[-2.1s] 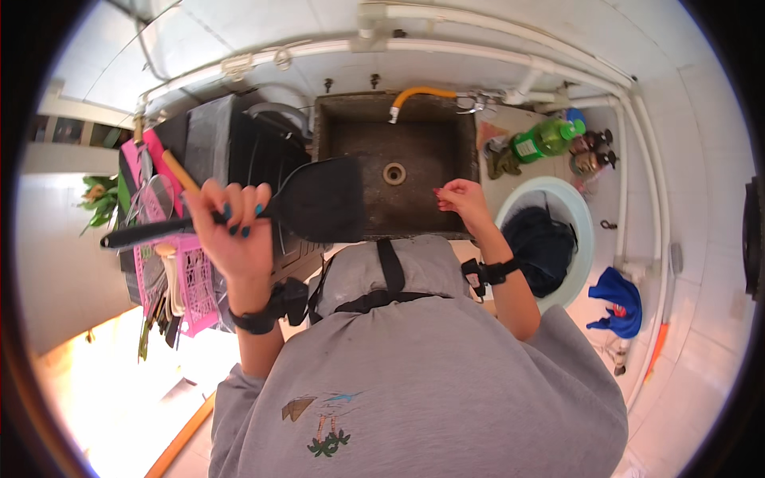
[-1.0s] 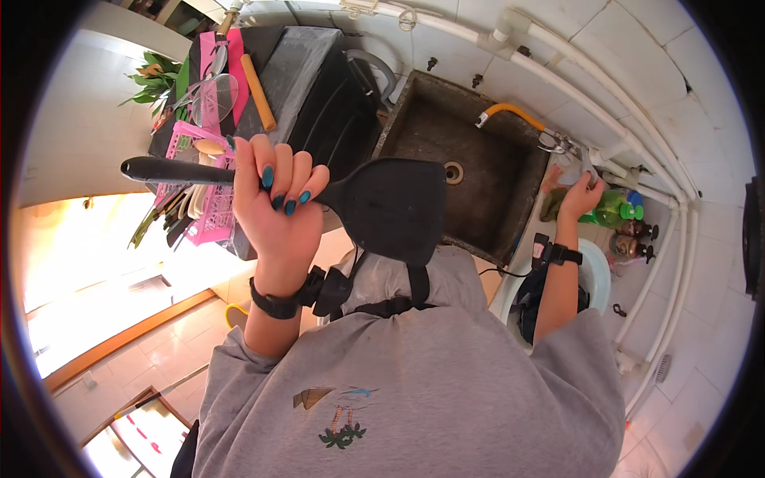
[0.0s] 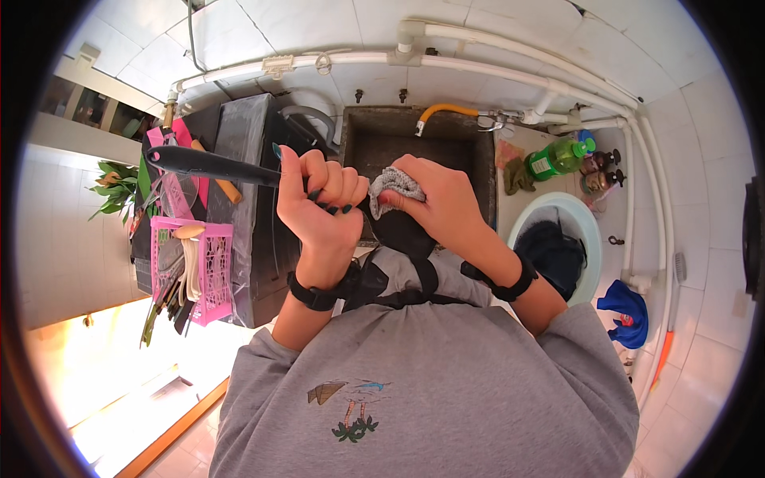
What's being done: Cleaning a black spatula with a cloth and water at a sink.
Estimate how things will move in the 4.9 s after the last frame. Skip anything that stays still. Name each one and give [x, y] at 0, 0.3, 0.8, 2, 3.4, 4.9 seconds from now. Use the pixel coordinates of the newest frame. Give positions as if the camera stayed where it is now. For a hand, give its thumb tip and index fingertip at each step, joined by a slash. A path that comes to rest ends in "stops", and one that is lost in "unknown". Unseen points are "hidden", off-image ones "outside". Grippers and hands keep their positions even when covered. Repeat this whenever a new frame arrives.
black spatula: [320, 189] [321, 197] hidden [310, 178] [304, 174] [313, 207]
gray mesh dishcloth: [393, 188] [398, 161] [430, 135] [436, 161] [383, 161] [411, 160]
left hand: [278, 147]/[308, 194] [267, 157]/[298, 203] unknown
right hand: [384, 203]/[394, 172] [401, 168]/[401, 155] [441, 154]/[441, 121] [442, 177]/[427, 157] [397, 179]/[376, 149] [422, 193]/[404, 165]

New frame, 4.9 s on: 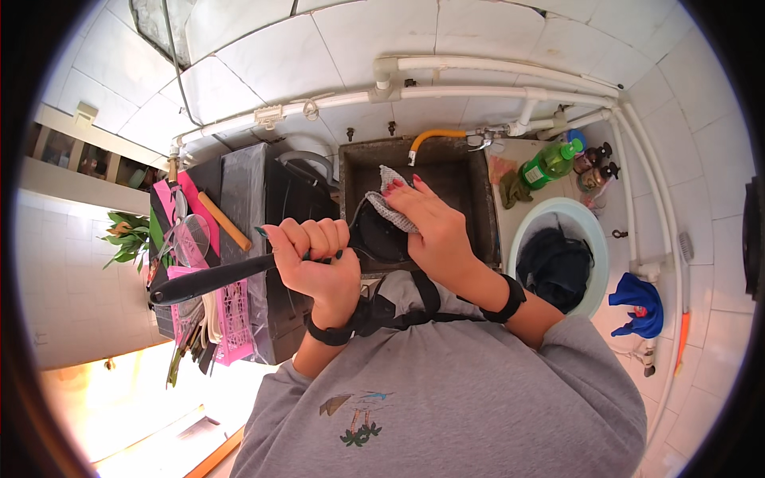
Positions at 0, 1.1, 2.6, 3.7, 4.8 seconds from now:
black spatula: [313, 252] [309, 247] [346, 270] [331, 244] [326, 227]
gray mesh dishcloth: [392, 201] [411, 190] [524, 225] [452, 202] [387, 294]
left hand: [260, 225]/[300, 256] [262, 215]/[292, 251] [210, 237]/[242, 258] [286, 210]/[305, 244] [282, 189]/[297, 221]
right hand: [413, 225]/[392, 202] [415, 226]/[414, 193] [484, 250]/[478, 225] [438, 208]/[442, 216] [404, 297]/[391, 286]

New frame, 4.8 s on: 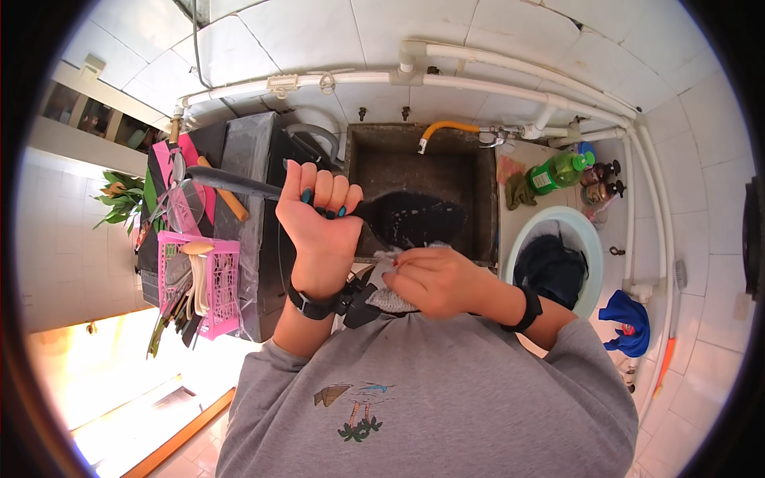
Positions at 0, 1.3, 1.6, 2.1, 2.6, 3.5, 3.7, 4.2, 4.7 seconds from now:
black spatula: [335, 206] [328, 222] [324, 224] [326, 210] [320, 217] [344, 224] [357, 215] [352, 222] [364, 229]
gray mesh dishcloth: [390, 282] [384, 192] [401, 192] [448, 204] [455, 235] [397, 207] [406, 191] [389, 224] [409, 170]
left hand: [292, 161]/[305, 197] [298, 181]/[312, 214] [287, 185]/[308, 218] [286, 168]/[303, 205] [266, 180]/[287, 216] [323, 189]/[343, 234] [341, 178]/[352, 221] [312, 185]/[332, 225] [347, 203]/[351, 239]
right hand: [407, 288]/[396, 274] [391, 234]/[383, 202] [411, 217]/[404, 188] [433, 217]/[421, 202] [457, 241]/[451, 223] [407, 225]/[397, 205] [412, 209]/[413, 201] [390, 235]/[390, 208] [398, 186]/[401, 206]

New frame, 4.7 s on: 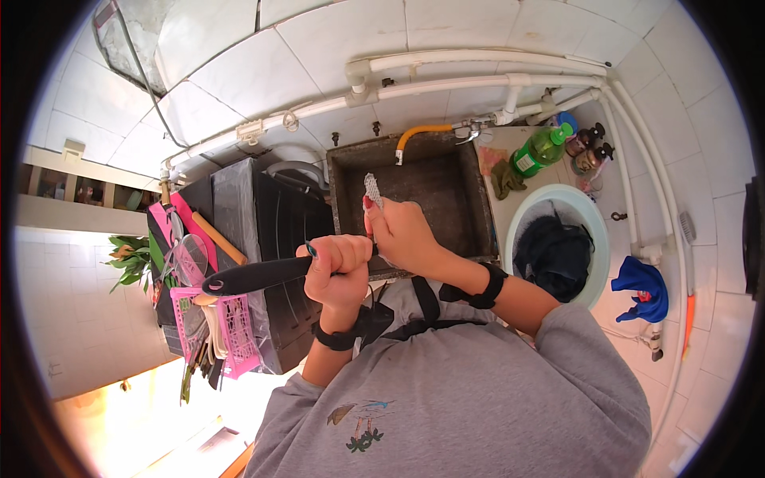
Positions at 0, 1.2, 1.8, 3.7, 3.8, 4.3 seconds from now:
black spatula: [335, 261] [326, 252] [305, 252] [370, 219] [370, 221] [354, 241]
gray mesh dishcloth: [373, 192] [382, 192] [380, 201] [498, 154] stops
left hand: [311, 241]/[327, 271] [275, 228]/[302, 264] [245, 236]/[274, 268] [349, 217]/[364, 215] [350, 218]/[364, 216] [335, 242]/[349, 236]
right hand: [366, 210]/[376, 227] [374, 204]/[385, 227] [377, 216]/[374, 202] [469, 156]/[472, 148] [471, 160]/[474, 152] [398, 179]/[406, 188]

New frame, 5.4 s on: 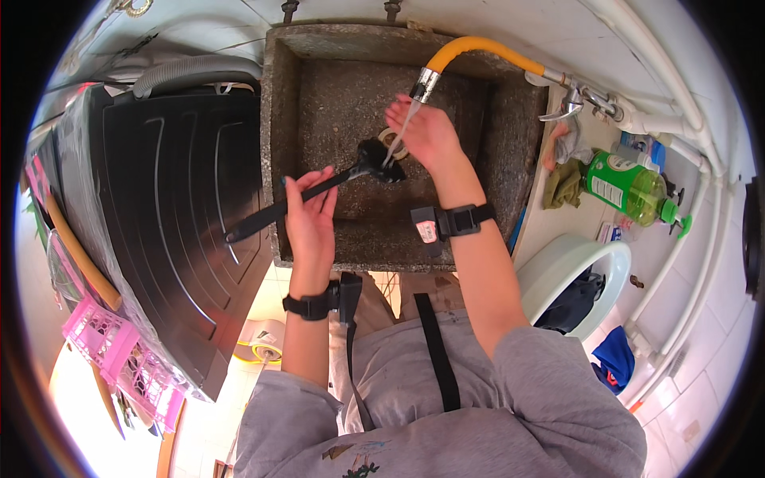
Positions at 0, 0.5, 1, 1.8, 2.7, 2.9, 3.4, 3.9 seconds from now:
black spatula: [323, 186] [352, 158] [357, 153] [337, 140] [333, 153] [335, 154] [326, 170] [318, 188]
left hand: [285, 181]/[315, 175] [319, 143]/[351, 145] [366, 137]/[384, 129] [383, 128]/[396, 117] [371, 136]/[386, 121] [373, 137]/[387, 124] [353, 149]/[365, 131] [343, 168]/[354, 151]
right hand: [413, 104]/[399, 100] [458, 146]/[441, 147] [446, 139]/[444, 144] [420, 137]/[419, 148] [433, 134]/[414, 132] [443, 141]/[423, 139] [427, 130]/[408, 130] [416, 137]/[399, 148]

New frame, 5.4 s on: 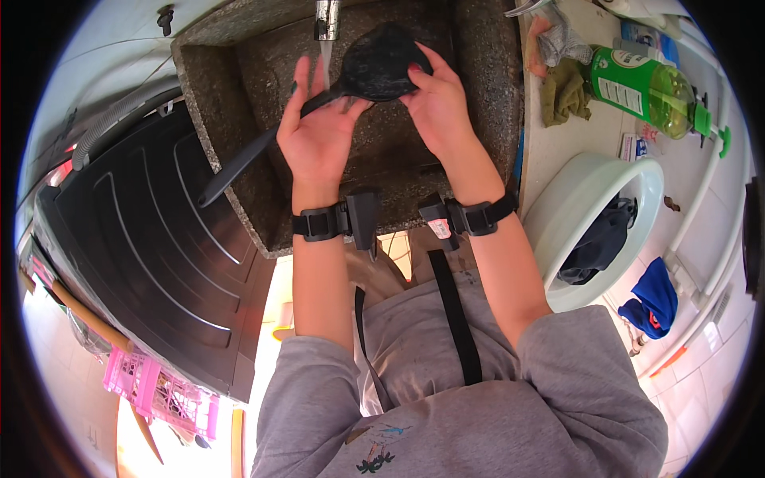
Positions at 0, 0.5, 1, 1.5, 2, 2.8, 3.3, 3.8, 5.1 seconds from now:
black spatula: [311, 105] [269, 131] [265, 153] [273, 157] [270, 124] [281, 108] [304, 90] [310, 92] [258, 143]
left hand: [303, 89]/[316, 57] [296, 95]/[292, 68] [317, 124]/[300, 96] [306, 121]/[318, 106] [295, 94]/[315, 109] [347, 92]/[350, 77] [323, 83]/[322, 69] [347, 87]/[354, 73] [312, 89]/[339, 73]
right hand: [410, 70]/[408, 44] [352, 79]/[350, 74] [354, 67]/[358, 101] [371, 76]/[363, 84] [382, 48]/[355, 73] [394, 61]/[388, 78] [416, 65]/[429, 78] [423, 72]/[431, 85] [311, 77]/[345, 73]

